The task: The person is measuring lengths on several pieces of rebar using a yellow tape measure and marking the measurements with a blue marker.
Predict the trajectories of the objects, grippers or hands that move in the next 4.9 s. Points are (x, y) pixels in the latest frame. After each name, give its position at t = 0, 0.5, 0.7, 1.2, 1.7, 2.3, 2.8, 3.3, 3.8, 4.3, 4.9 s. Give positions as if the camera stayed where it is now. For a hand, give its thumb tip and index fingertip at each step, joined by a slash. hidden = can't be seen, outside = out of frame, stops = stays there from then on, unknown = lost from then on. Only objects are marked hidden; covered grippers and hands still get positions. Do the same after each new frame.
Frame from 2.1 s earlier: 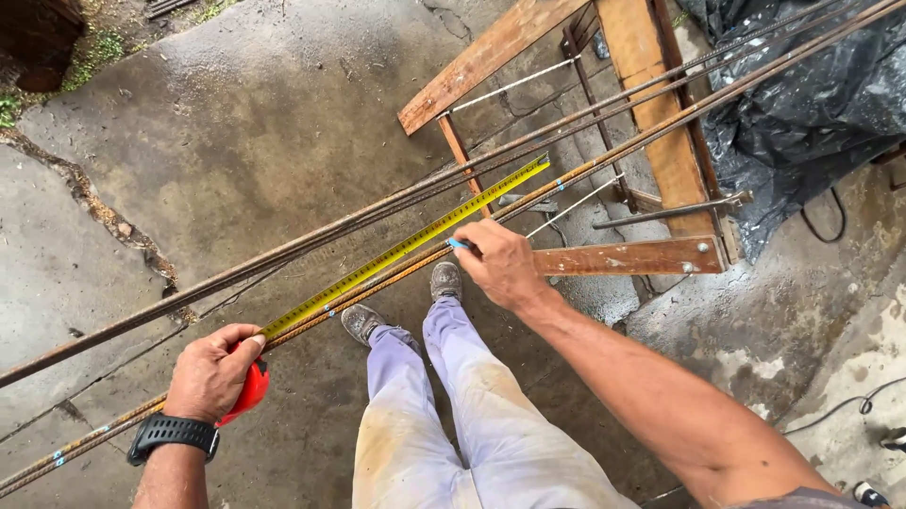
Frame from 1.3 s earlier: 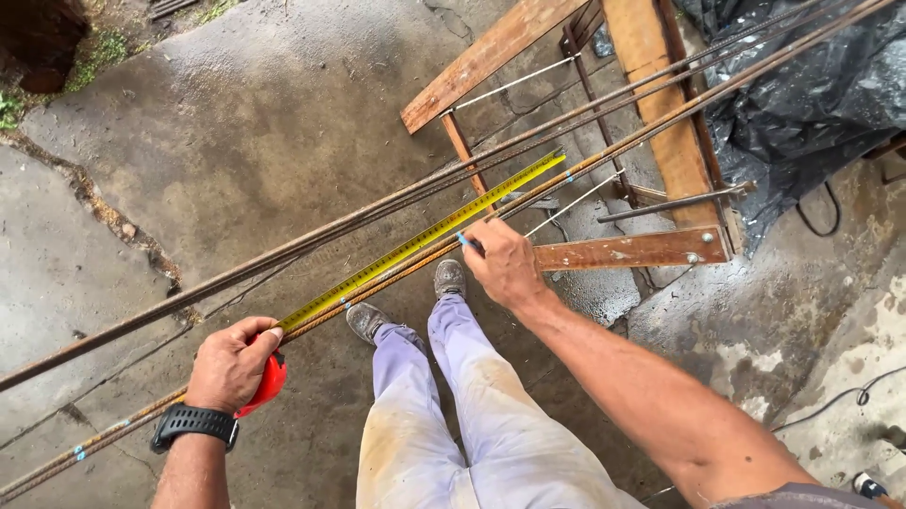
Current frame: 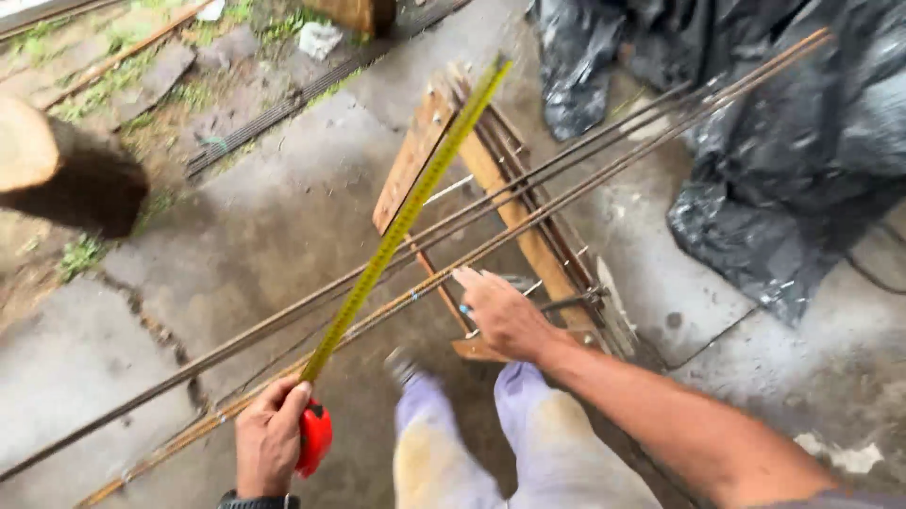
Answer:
red tape measure with yellow blade: (313, 436) (338, 417) (341, 410) (349, 392) (375, 360) (362, 354) (352, 360) stops
small blue marker: (464, 308) (542, 231) (520, 253) (628, 174) (565, 231) (575, 249) (554, 252) (536, 227) (510, 227) (516, 240) (538, 230)
left hand: (301, 389)/(309, 386) (331, 375)/(336, 371) (336, 365)/(343, 363) (343, 364)/(346, 360) (378, 321)/(383, 312) (368, 315)/(375, 308) (358, 322)/(365, 317) stops
right hand: (471, 313)/(455, 286) (544, 221)/(531, 201) (537, 237)/(518, 228) (631, 176)/(620, 146) (572, 236)/(570, 226) (579, 252)/(578, 248) (560, 256)/(558, 249) (541, 233)/(540, 225) (513, 233)/(510, 226) (520, 246)/(519, 242) (542, 229)/(543, 235)

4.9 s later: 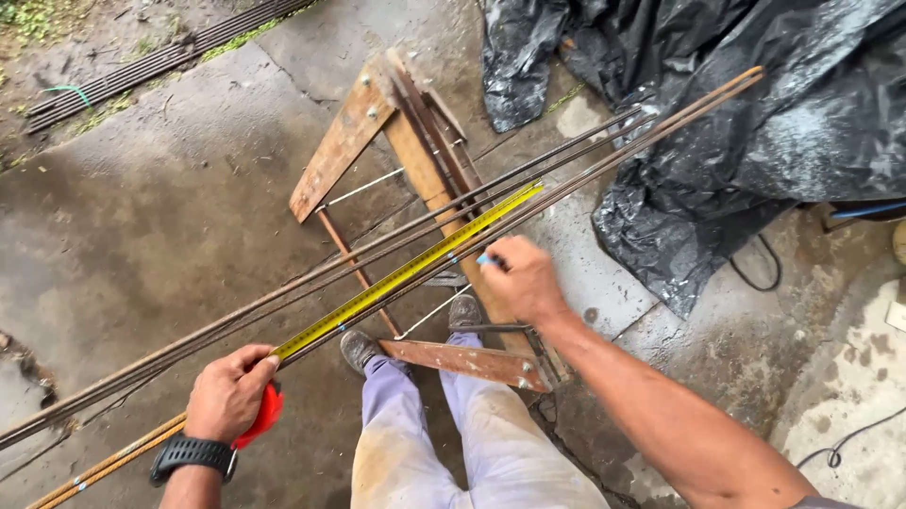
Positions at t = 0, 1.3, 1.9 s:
small blue marker: (487, 260) (563, 192) (561, 196)
right hand: (492, 260)/(491, 265) (569, 197)/(569, 198) (565, 200)/(564, 205)

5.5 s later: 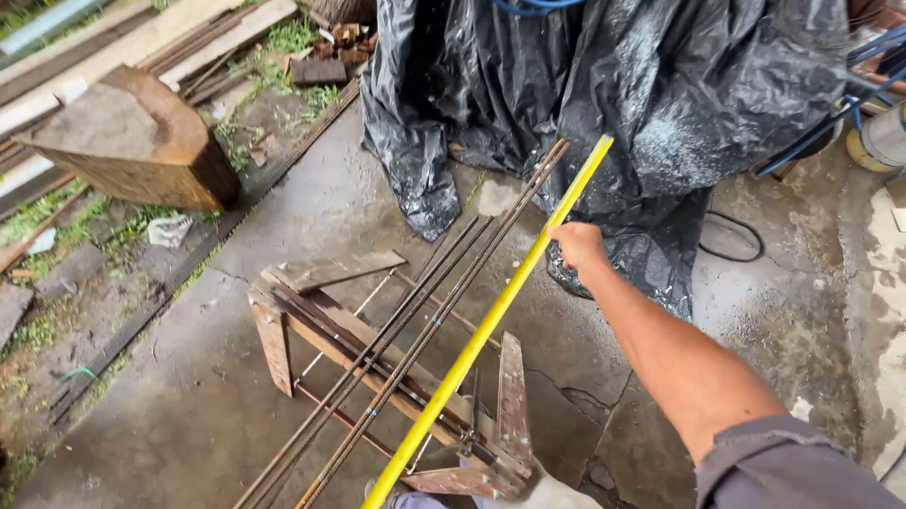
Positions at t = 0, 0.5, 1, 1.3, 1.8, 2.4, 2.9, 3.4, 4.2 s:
right hand: (551, 234)/(555, 238) (530, 231)/(534, 234) (528, 237)/(528, 237) (530, 235)/(532, 234) (488, 340)/(497, 344) (511, 273)/(519, 287) (513, 248)/(515, 254) (509, 251)/(513, 253) (514, 246)/(522, 253)

